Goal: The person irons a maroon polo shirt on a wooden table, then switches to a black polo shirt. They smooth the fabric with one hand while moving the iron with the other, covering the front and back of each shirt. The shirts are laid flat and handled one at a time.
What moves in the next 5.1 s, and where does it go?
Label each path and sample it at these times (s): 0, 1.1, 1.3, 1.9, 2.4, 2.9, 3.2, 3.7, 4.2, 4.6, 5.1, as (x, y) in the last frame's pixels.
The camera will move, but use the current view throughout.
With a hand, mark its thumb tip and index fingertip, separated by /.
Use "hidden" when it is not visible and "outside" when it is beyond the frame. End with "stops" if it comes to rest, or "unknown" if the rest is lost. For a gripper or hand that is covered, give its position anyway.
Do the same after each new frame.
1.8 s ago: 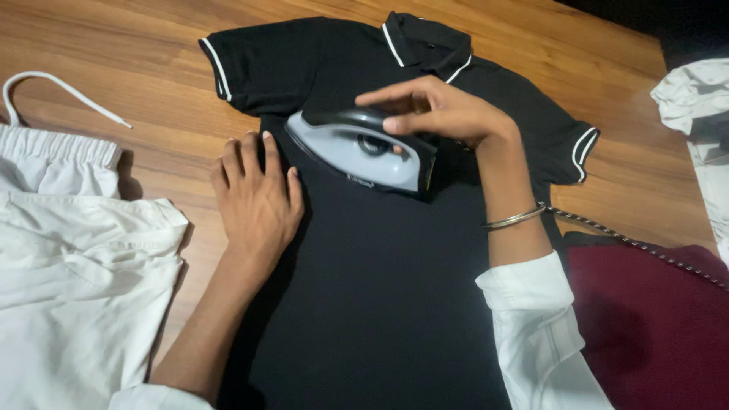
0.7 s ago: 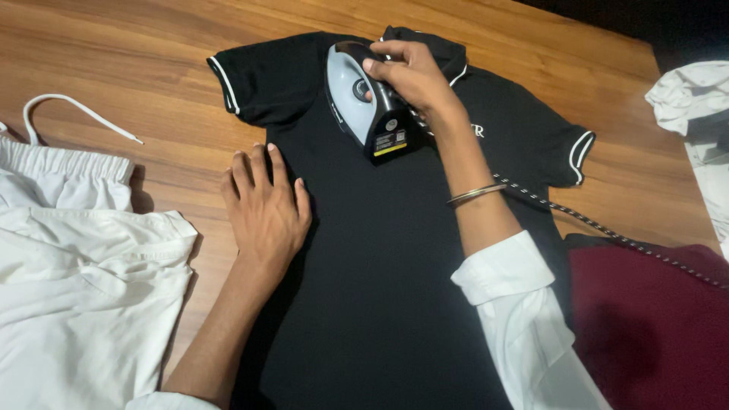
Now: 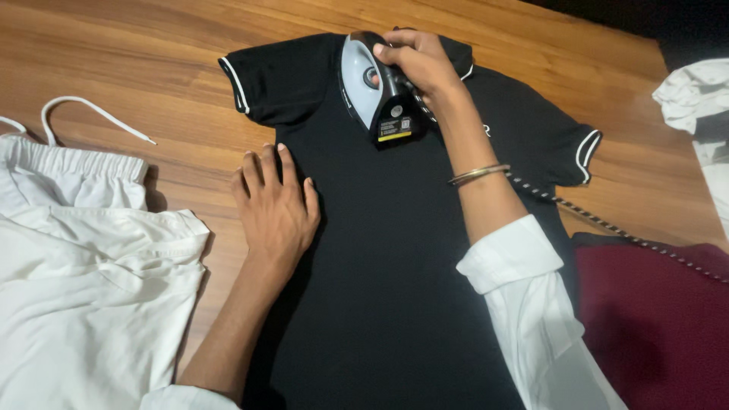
light blue and black iron: (378, 89) (376, 93) (380, 96) (349, 94) (337, 112) (307, 97) (317, 85) (327, 87) (358, 82) (302, 102) (364, 109)
left hand: (307, 182)/(279, 147) (305, 169)/(284, 133) (287, 131)/(283, 103) (285, 119)/(269, 103) (280, 117)/(264, 101) (273, 122)/(258, 99) (272, 121)/(257, 96) stops
right hand: (378, 51)/(385, 35) (381, 61)/(383, 44) (368, 71)/(386, 46) (349, 86)/(334, 42) (325, 71)/(326, 49) (289, 60)/(289, 37) (300, 47)/(304, 21) (306, 45)/(310, 25) (340, 40)/(348, 23) (288, 63)/(292, 40) (350, 77)/(352, 51)

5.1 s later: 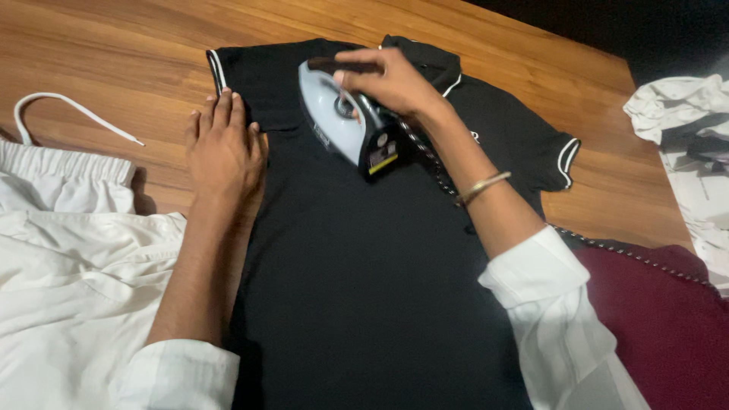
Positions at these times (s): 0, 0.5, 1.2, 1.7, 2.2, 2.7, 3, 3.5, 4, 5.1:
light blue and black iron: (349, 114) (346, 96) (342, 97) (387, 195) (471, 171) (496, 171) (499, 166) (498, 160) (513, 164) (681, 169)
black polo shirt: (382, 233) (382, 233) (382, 233) (382, 233) (382, 233) (382, 233) (382, 233) (382, 233) (382, 233) (388, 191)
left hand: (253, 126)/(233, 94) (254, 129)/(234, 97) (252, 129)/(231, 96) (252, 131)/(231, 100) (256, 133)/(236, 106) (246, 120)/(227, 80) (412, 155)/(398, 119) (447, 177)/(434, 142) (445, 178)/(432, 143) (568, 162)/(569, 146)
right hand: (334, 81)/(336, 56) (328, 59)/(331, 39) (324, 62)/(333, 41) (387, 171)/(377, 141) (473, 151)/(471, 126) (505, 147)/(508, 125) (517, 141)/(514, 120) (514, 138)/(511, 117) (534, 140)/(533, 121) outside

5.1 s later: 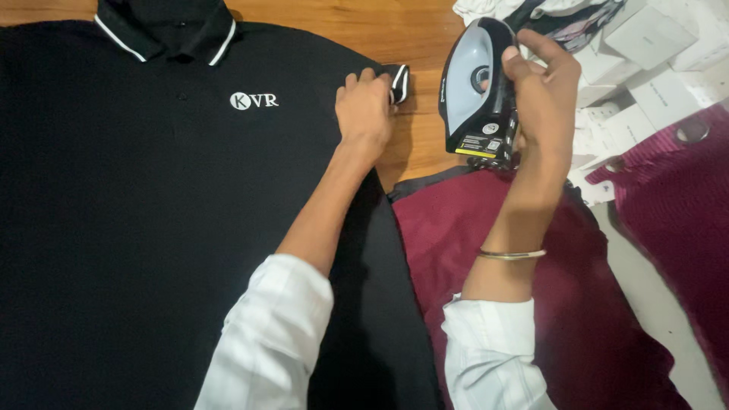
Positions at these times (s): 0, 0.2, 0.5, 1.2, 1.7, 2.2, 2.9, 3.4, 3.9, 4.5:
light blue and black iron: (481, 89) (476, 83) (470, 84) (329, 119) (347, 111) (384, 122) (393, 118) (335, 136) (345, 126) (386, 127)
black polo shirt: (182, 216) (197, 215) (193, 222) (144, 254) stops
left hand: (392, 107)/(387, 90) (396, 116)/(387, 112) (384, 109)/(387, 87) (278, 128)/(266, 95) (278, 130)/(266, 98) (278, 132)/(265, 100) (277, 131)/(266, 99) (272, 128)/(257, 94) (273, 133)/(262, 102) (269, 133)/(259, 102)
right hand: (509, 55)/(521, 36) (507, 49)/(520, 28) (497, 49)/(506, 26) (336, 88)/(332, 62) (357, 73)/(352, 52) (391, 81)/(387, 61) (407, 82)/(406, 66) (341, 105)/(338, 74) (338, 93)/(345, 69) (387, 91)/(394, 70)

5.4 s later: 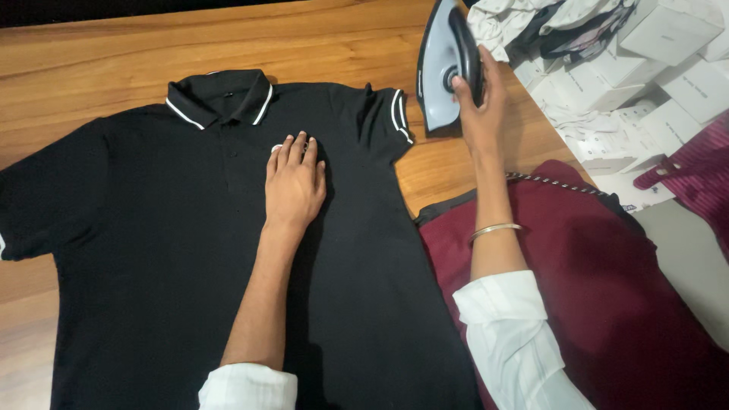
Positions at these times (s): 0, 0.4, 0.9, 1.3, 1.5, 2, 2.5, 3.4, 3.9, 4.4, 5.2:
light blue and black iron: (449, 71) (457, 68) (483, 76) (477, 78) stops
black polo shirt: (235, 268) (235, 268) (235, 268) (235, 268) (238, 268) (241, 254) (159, 304) (181, 325) (180, 301) (192, 358) (238, 231)
left hand: (319, 162)/(309, 139) (318, 163)/(309, 140) (319, 161)/(310, 138) (356, 153)/(343, 129) (395, 155)/(382, 133) (157, 159)/(158, 146) (143, 213)/(116, 179) (112, 267)/(119, 226) outside (190, 197)/(174, 171) (187, 177)/(160, 150)
right hand: (451, 82)/(477, 50) (459, 87)/(495, 55) (473, 98)/(508, 85) (506, 70)/(544, 58) (581, 36)/(604, 23) (360, 103)/(357, 81) (316, 171)/(306, 152) (317, 179)/(303, 173) (345, 140)/(343, 122) (436, 200)/(427, 188) (350, 163)/(353, 108)

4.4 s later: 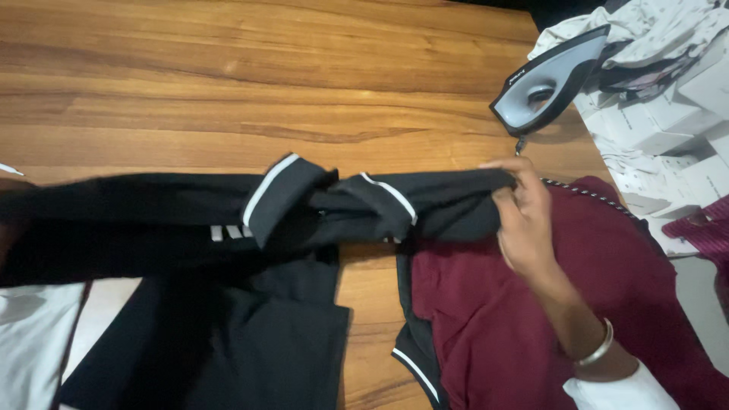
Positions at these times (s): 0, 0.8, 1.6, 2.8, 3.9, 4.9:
black polo shirt: (245, 256) (295, 173) (287, 185) (293, 140) (310, 163) (317, 221)
left hand: (262, 131)/(253, 106) (262, 115)/(245, 86) (316, 306)/(328, 271) (281, 203)/(262, 146) (282, 153)/(300, 125) outside/(168, 409)
right hand: (491, 186)/(487, 172) (408, 143)/(423, 94) (377, 229)/(359, 180) (294, 212)/(291, 197) (335, 228)/(369, 172) (590, 316)/(548, 301)

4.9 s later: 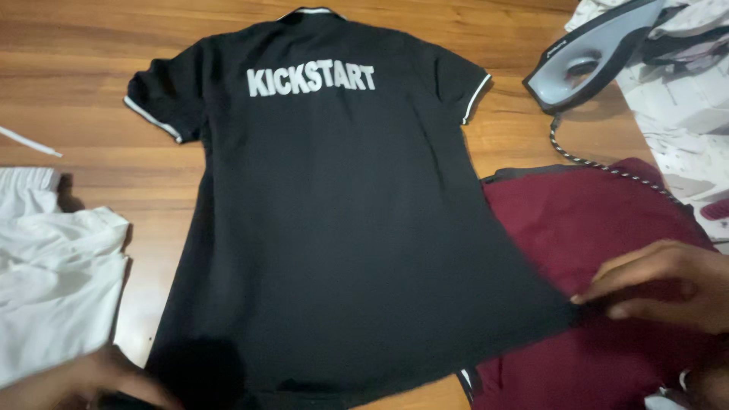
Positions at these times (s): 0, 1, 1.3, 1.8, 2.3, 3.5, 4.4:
black polo shirt: (336, 211) (330, 189) (345, 164) (345, 164) (345, 164) (338, 203) (338, 199)
left hand: outside/(191, 394) (162, 131)/(148, 70) (239, 79)/(217, 49) (245, 55)/(220, 25) (343, 327)/(338, 284) (162, 395)/(169, 368) (339, 312)/(341, 255)
right hand: (622, 317)/(576, 300) (487, 96)/(497, 59) (444, 83)/(469, 59) (443, 60)/(473, 31) (425, 325)/(391, 255) (512, 363)/(494, 325) (447, 296)/(451, 228)

